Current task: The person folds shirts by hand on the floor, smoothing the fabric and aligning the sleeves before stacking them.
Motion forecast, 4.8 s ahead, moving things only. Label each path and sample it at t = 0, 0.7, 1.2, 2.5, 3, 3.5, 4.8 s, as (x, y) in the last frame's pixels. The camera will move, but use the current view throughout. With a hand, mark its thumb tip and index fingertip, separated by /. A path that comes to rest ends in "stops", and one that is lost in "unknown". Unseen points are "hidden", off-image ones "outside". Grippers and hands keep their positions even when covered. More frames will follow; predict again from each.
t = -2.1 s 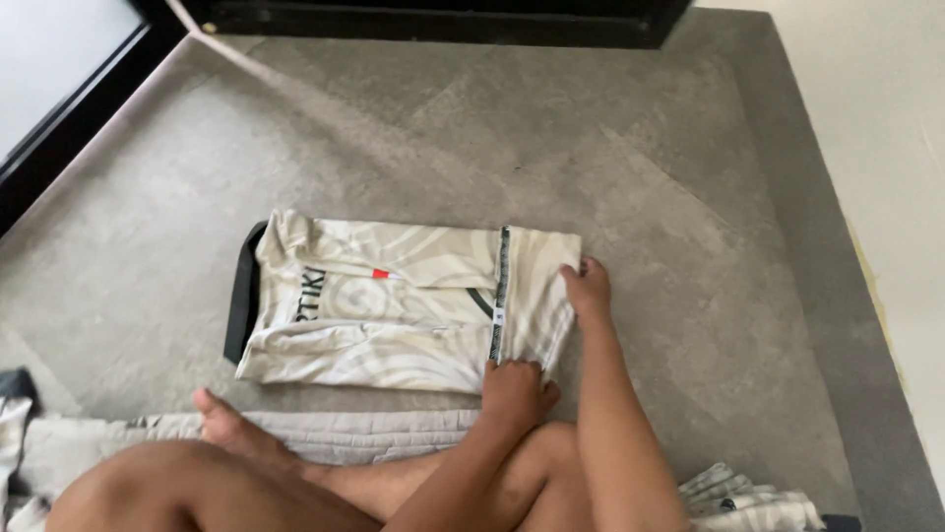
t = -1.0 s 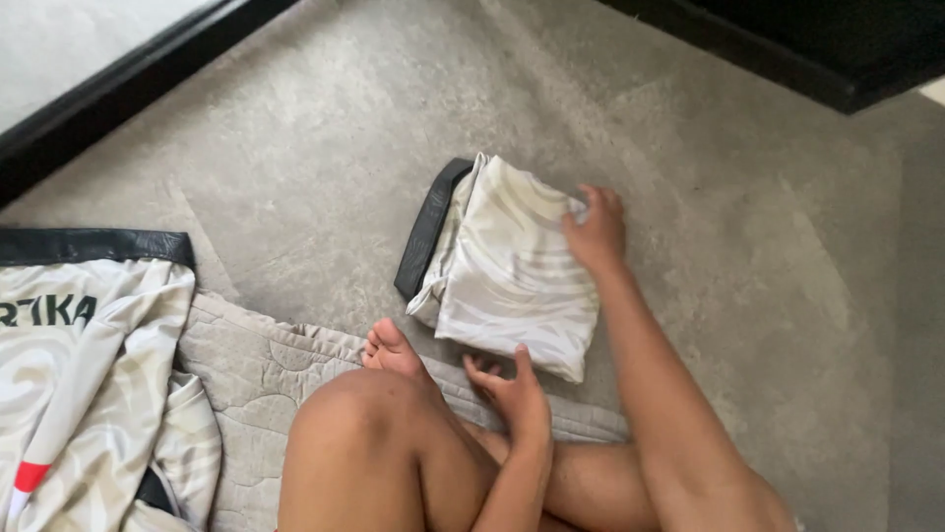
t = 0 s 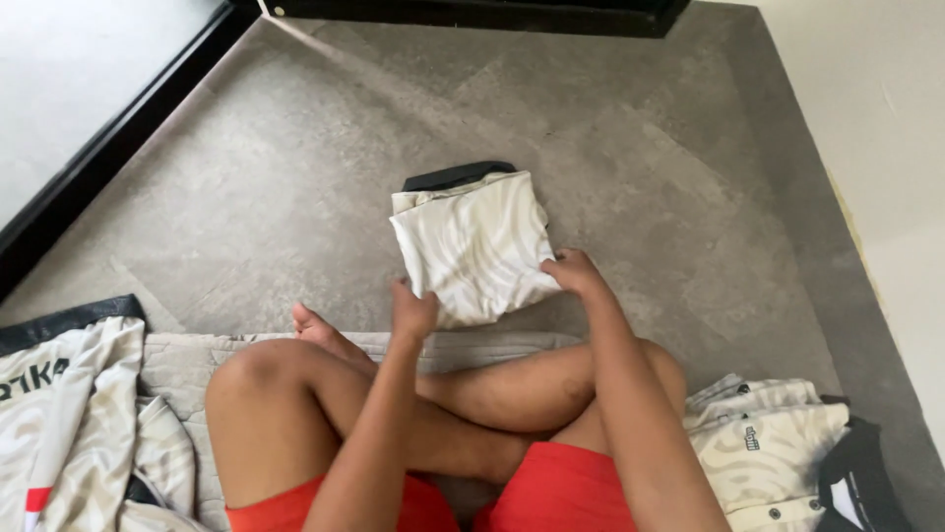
cream polo shirt with black collar: (472, 245) (469, 283) (474, 292) (471, 272) (470, 260) (471, 267) (477, 269)
left hand: (429, 293)/(403, 278) (393, 261)/(383, 248) (407, 260)/(394, 259) (402, 227)/(385, 235) (428, 306)/(403, 312) (423, 318)/(400, 321) (432, 319)/(405, 318)
right hand: (539, 266)/(555, 258) (536, 252)/(544, 240) (525, 237)/(540, 232) (517, 232)/(533, 210) (520, 306)/(541, 283) (525, 312)/(541, 298) (530, 313)/(544, 299)

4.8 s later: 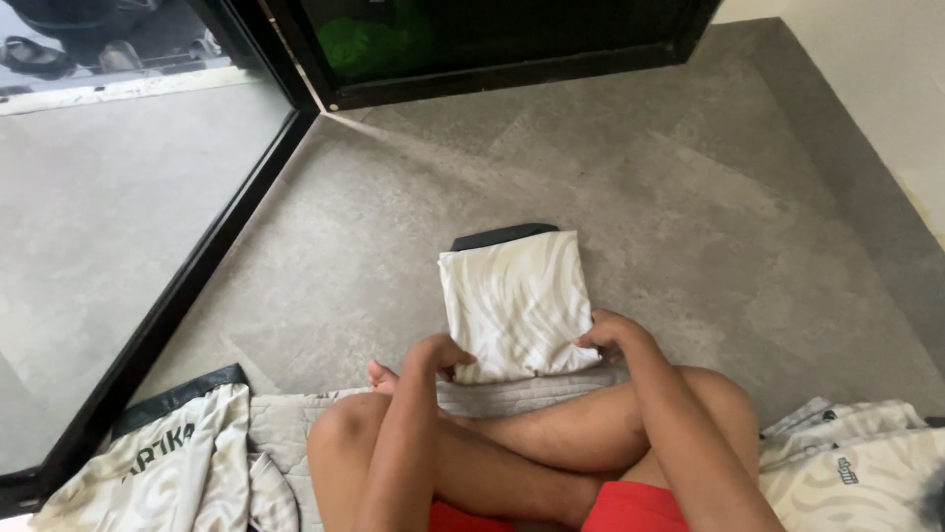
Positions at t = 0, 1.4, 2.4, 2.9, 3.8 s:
left hand: (478, 358)/(452, 360) (479, 363)/(458, 363) (483, 363)/(462, 369) (485, 361)/(464, 362) (482, 370)/(467, 376)

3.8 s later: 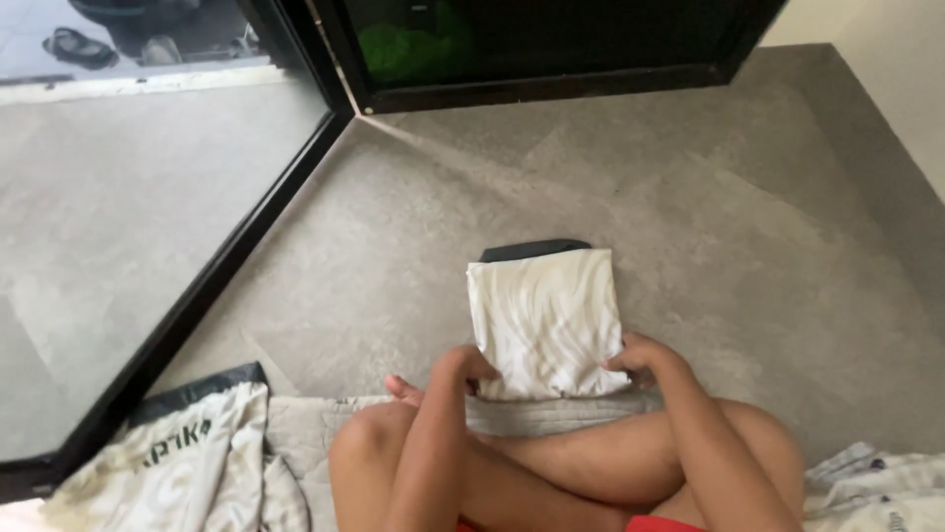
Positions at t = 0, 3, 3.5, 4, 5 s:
cream polo shirt with black collar: (546, 321) (531, 306) (532, 279) (541, 288) (545, 287)
left hand: (497, 377)/(481, 382) (482, 360)/(476, 358) unknown
right hand: (600, 368)/(616, 351) (588, 348)/(588, 326) (588, 335)/(587, 317) (597, 324)/(610, 314) (601, 330)/(601, 313)

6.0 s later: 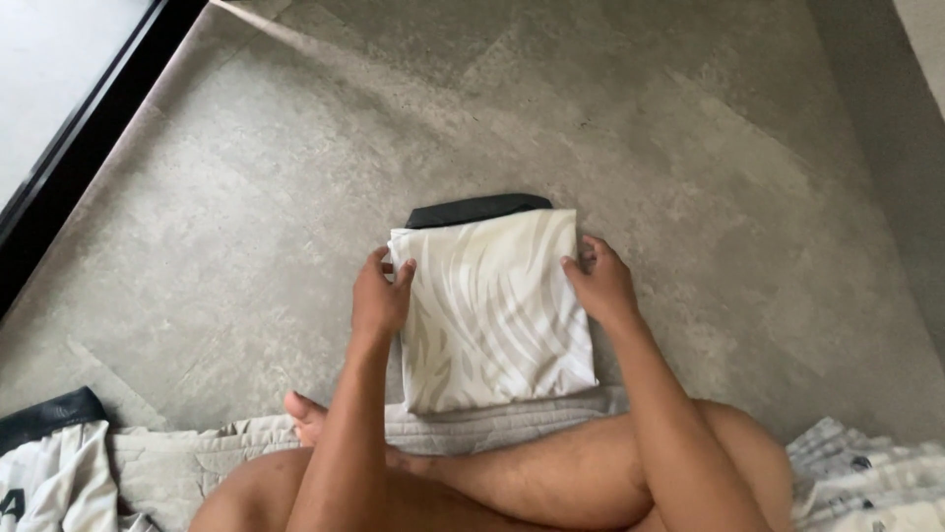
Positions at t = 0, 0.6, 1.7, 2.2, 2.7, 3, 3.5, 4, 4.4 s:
cream polo shirt with black collar: (490, 306) (489, 320) (488, 290) (490, 312) (483, 304) (459, 296) (460, 282) (473, 282) (490, 275)
left hand: (409, 260)/(382, 251) (406, 267)/(372, 259) (421, 316)/(387, 303) (450, 294)/(439, 278) (508, 277)/(487, 258) (495, 269)/(463, 247) (459, 255)/(459, 248) (472, 250)/(464, 251) (431, 244)/(430, 254)
right hand: (563, 260)/(586, 243) (563, 263)/(591, 245) (552, 307)/(577, 293) (550, 283)/(571, 278) (528, 275)/(559, 252) (470, 327)/(486, 284) (490, 307)/(482, 281) (530, 272)/(530, 272) (562, 244)/(560, 259)

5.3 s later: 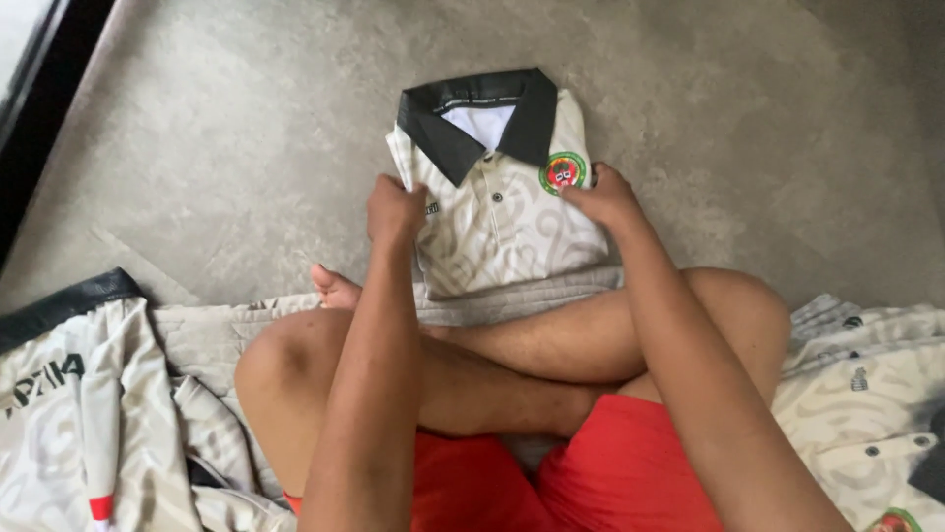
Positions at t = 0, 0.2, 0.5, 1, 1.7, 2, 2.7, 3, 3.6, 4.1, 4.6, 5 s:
cream polo shirt with black collar: (498, 189) (498, 204) (499, 214) (498, 216) (501, 206) (500, 207) (505, 204) (496, 203) (477, 181) (477, 210) stops
left hand: (419, 185)/(402, 190) (419, 198)/(402, 204) (421, 207)/(403, 210) (419, 208)/(402, 211) (422, 200)/(405, 203) (425, 201)/(408, 205) (431, 216)/(410, 223) (423, 212)/(409, 216) (427, 239)/(411, 236) (407, 203)/(373, 197) (379, 176)/(381, 182) (469, 208)/(454, 161)
right hand: (559, 192)/(582, 176) (553, 205)/(573, 190) (559, 212)/(582, 198) (558, 214)/(579, 200) (559, 206)/(577, 195) (564, 209)/(586, 198) (559, 222)/(592, 199) (557, 216)/(583, 199) (548, 218)/(580, 193) (538, 201)/(569, 181) (542, 182)/(561, 169) (481, 223)/(484, 165)

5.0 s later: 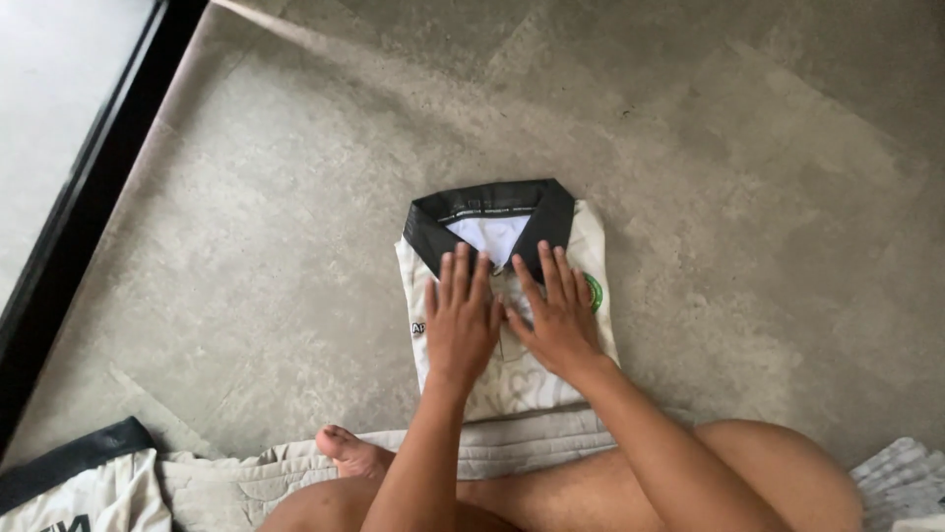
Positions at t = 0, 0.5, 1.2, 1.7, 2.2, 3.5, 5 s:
cream polo shirt with black collar: (505, 303) (505, 303) (508, 308) (501, 275) (506, 282) (503, 289) (504, 298)
left hand: (499, 300)/(483, 254) (457, 279)/(412, 253) (417, 272)/(410, 270) (454, 331)/(422, 327) (444, 316)/(411, 313) (445, 303)/(415, 306) (449, 307)/(416, 308)
right hand: (512, 312)/(514, 258) (554, 269)/(578, 230) (574, 274)/(592, 256) (558, 319)/(595, 293) (566, 317)/(605, 301) (577, 306)/(596, 294) (570, 320)/(596, 304)

